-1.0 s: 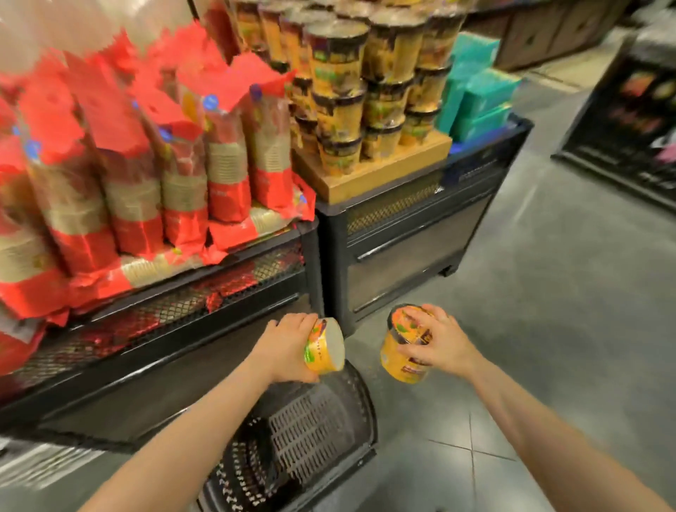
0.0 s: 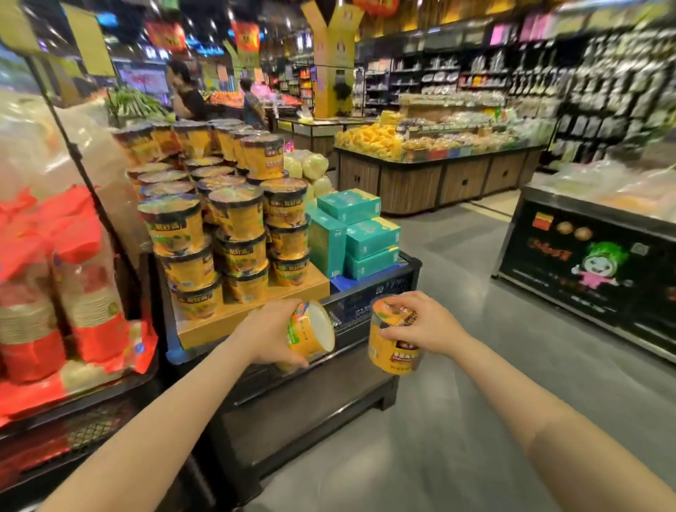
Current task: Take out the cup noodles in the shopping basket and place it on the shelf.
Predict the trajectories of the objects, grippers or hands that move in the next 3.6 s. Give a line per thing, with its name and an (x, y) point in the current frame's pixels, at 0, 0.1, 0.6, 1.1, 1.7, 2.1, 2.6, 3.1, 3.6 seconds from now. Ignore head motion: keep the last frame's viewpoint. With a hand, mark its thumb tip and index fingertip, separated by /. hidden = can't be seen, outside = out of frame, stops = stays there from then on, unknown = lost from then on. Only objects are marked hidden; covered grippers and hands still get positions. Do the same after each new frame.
yellow noodle cup with orange lid: (394, 338) (381, 300) (315, 180) (278, 167) (284, 158) stops
yellow noodle cup with blue lid: (304, 331) (297, 306) (239, 251) (213, 252) (263, 250) (309, 252) (302, 201) (240, 151) (231, 169)
left hand: (310, 367)/(305, 299) (304, 337)/(296, 275) (258, 275)/(229, 225) (236, 273)/(192, 226) (277, 270)/(252, 224) (315, 277)/(309, 221) (305, 185)/(264, 190) (254, 152)/(222, 129) (245, 172)/(213, 151)
right hand: (380, 332)/(382, 302) (367, 295)/(370, 267) (304, 173)/(308, 156) (265, 159)/(267, 147) (291, 197)/(282, 171) (310, 258)/(312, 234) (307, 227)/(325, 195) (296, 159)/(299, 138) (281, 155)/(284, 133)

